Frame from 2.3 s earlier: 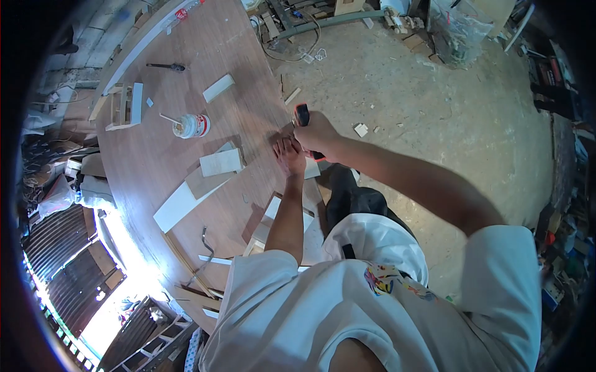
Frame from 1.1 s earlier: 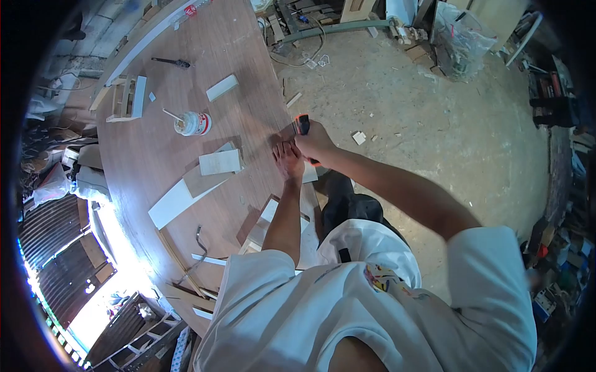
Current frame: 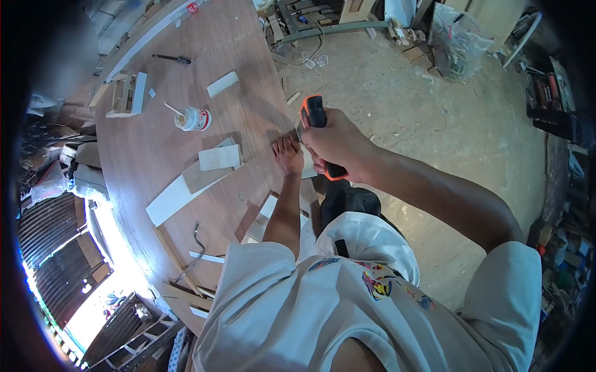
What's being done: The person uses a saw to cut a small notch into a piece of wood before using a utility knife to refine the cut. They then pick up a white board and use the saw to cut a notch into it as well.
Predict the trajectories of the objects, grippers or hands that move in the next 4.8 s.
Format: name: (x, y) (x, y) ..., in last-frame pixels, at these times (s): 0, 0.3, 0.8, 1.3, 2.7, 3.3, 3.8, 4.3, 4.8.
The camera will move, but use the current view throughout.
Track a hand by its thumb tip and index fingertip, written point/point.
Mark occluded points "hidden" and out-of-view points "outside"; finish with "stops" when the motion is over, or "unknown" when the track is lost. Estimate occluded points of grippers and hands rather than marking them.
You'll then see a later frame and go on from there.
hand saw with orange and black handle: (311, 115) (295, 105) (297, 89) (383, 125) (408, 142) (411, 158) (388, 113) (397, 90) (430, 80)
small white-faced wooden board: (305, 165) (306, 160) (306, 160) (303, 158) (323, 92) (328, 97) (336, 109) (354, 102) (387, 111)
left hand: (293, 140)/(290, 140) (292, 138)/(289, 139) (293, 140)/(289, 140) (289, 136)/(286, 137) (294, 103)/(329, 77) (298, 113)/(334, 77) (310, 124)/(342, 89) (358, 138)/(350, 89) (400, 142)/(355, 95)
right hand: (306, 140)/(308, 134) (289, 115)/(289, 116) (288, 108)/(291, 108) (381, 153)/(386, 149) (403, 149)/(403, 145) (406, 165)/(406, 163) (387, 136)/(391, 133) (380, 135)/(389, 122) (411, 119)/(419, 109)

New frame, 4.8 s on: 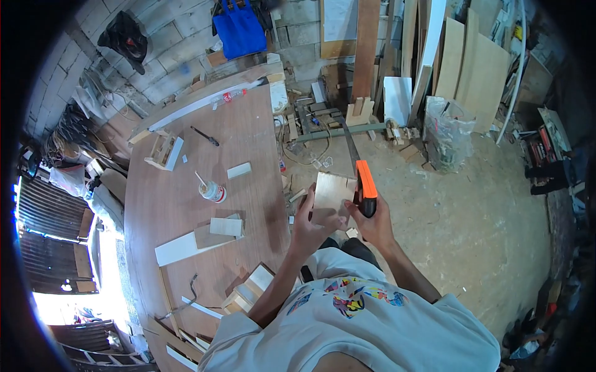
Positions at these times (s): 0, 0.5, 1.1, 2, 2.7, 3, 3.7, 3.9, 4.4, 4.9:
hand saw with orange and black handle: (362, 173) (361, 178) (364, 194) (350, 210) (332, 221) (300, 206) (278, 184) (274, 185) (262, 184) (269, 184)
small white-faced wooden board: (332, 198) (336, 206) (300, 224) (286, 234) (294, 240) (295, 244) hidden hidden hidden hidden
left hand: (341, 219)/(315, 188) (330, 212)/(324, 201) (296, 226)/(293, 222) (283, 235)/(275, 227) (288, 223)/(286, 222) (288, 224)/(287, 223) unknown
right hand: (347, 202)/(356, 195) (351, 204)/(359, 201) (359, 214)/(361, 207) (347, 226)/(348, 221) (324, 228)/(327, 225) (294, 218)/(297, 213) (273, 201)/(275, 197) (269, 203)/(269, 203) (256, 205)/(257, 208) (260, 206)/(265, 209)

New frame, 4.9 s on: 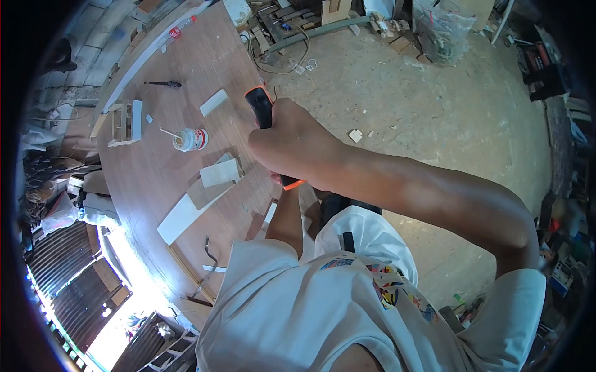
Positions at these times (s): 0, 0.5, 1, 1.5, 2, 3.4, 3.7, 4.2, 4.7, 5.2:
hand saw with orange and black handle: (262, 109) (284, 117) (260, 110) (279, 119) (289, 118) (285, 117) (278, 120) (286, 124) (279, 113) (277, 120)
right hand: (258, 148)/(267, 151) (278, 132)/(278, 134) (262, 134)/(263, 136) (276, 131)/(275, 130) (284, 134)/(283, 131) (281, 137)/(280, 130) (275, 132)/(278, 131) (283, 141)/(283, 136) (277, 131)/(276, 132) (280, 130)/(279, 129)

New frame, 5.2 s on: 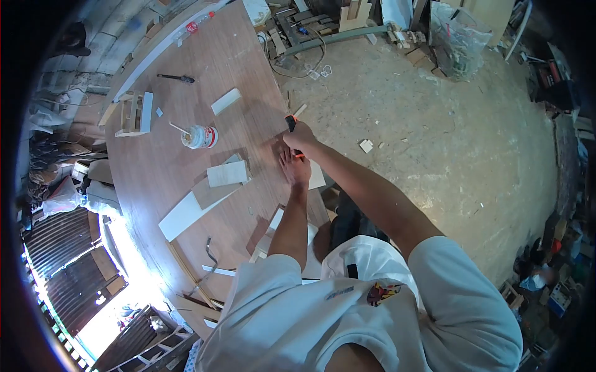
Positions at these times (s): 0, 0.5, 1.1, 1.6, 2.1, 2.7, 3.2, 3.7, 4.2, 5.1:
hand saw with orange and black handle: (291, 124) (293, 115) (298, 116) (306, 125) (302, 124) (292, 117) (312, 129) (306, 117) (299, 113) (296, 112)
right hand: (293, 134)/(292, 133) (290, 137)/(290, 134) (291, 127)/(292, 128) (300, 143)/(300, 138) (297, 137)/(297, 134) (289, 132)/(289, 131) (304, 141)/(305, 137) (295, 131)/(296, 129) (292, 131)/(293, 128) (289, 130)/(291, 127)

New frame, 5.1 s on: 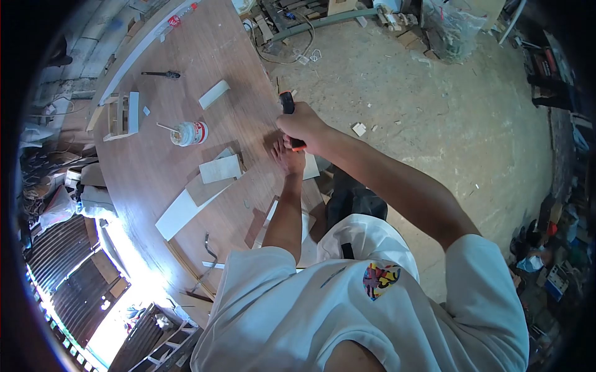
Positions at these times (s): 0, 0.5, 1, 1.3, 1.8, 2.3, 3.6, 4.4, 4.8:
hand saw with orange and black handle: (288, 105) (291, 109) (294, 106) (302, 116) (287, 109) (343, 110) (355, 133) (364, 150) (362, 146)
small white-faced wooden board: (309, 166) (309, 164) (310, 167) (310, 171) (309, 165) (306, 160) (296, 148) (310, 149) (308, 150)
left hand: (298, 141)/(287, 134) (296, 141)/(287, 132) (300, 143)/(291, 139) (300, 146)/(289, 138) (296, 141)/(289, 137) (293, 138)/(290, 138) (265, 144)/(296, 118) (271, 144)/(314, 111) (270, 145)/(310, 113)
right hand: (281, 124)/(283, 120) (286, 120)/(286, 121) (286, 127)/(288, 120) (294, 135)/(296, 130) (277, 123)/(282, 117) (342, 139)/(352, 147) (357, 153)/(363, 156) (366, 158)/(372, 161) (365, 158)/(369, 155)

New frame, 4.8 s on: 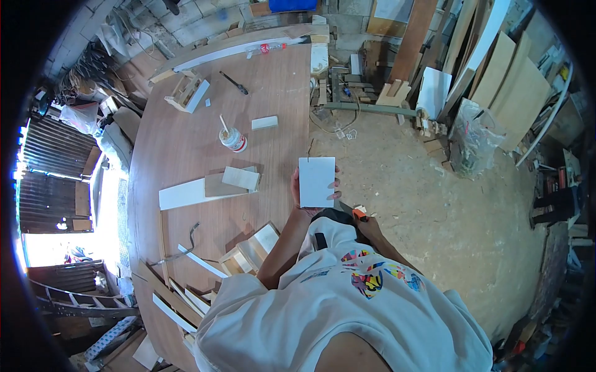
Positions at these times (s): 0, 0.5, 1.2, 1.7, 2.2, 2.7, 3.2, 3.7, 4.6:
hand saw with orange and black handle: (355, 212) (355, 211) (356, 213) (356, 215) (356, 216) (357, 226) (354, 205) (336, 178) (321, 176)
small white-faced wooden board: (317, 182) (318, 182) (324, 173) (322, 174) (318, 175) (303, 196) (306, 201) (308, 205) (304, 210)
left hand: (294, 167)/(328, 159) (296, 167)/(329, 159) (341, 179)/(331, 163) (336, 186)/(305, 159) (331, 186)/(300, 163) (315, 205)/(290, 185) (307, 189)/(300, 180) (303, 181)/(302, 181) (305, 181)/(303, 181)
right hand: (353, 221)/(358, 222) (354, 218)/(358, 220) (354, 219)/(357, 223) (355, 222)/(358, 226) (355, 223)/(358, 229) (354, 233)/(357, 237) (349, 219)/(355, 211) (330, 197)/(335, 188) (306, 192)/(312, 185)

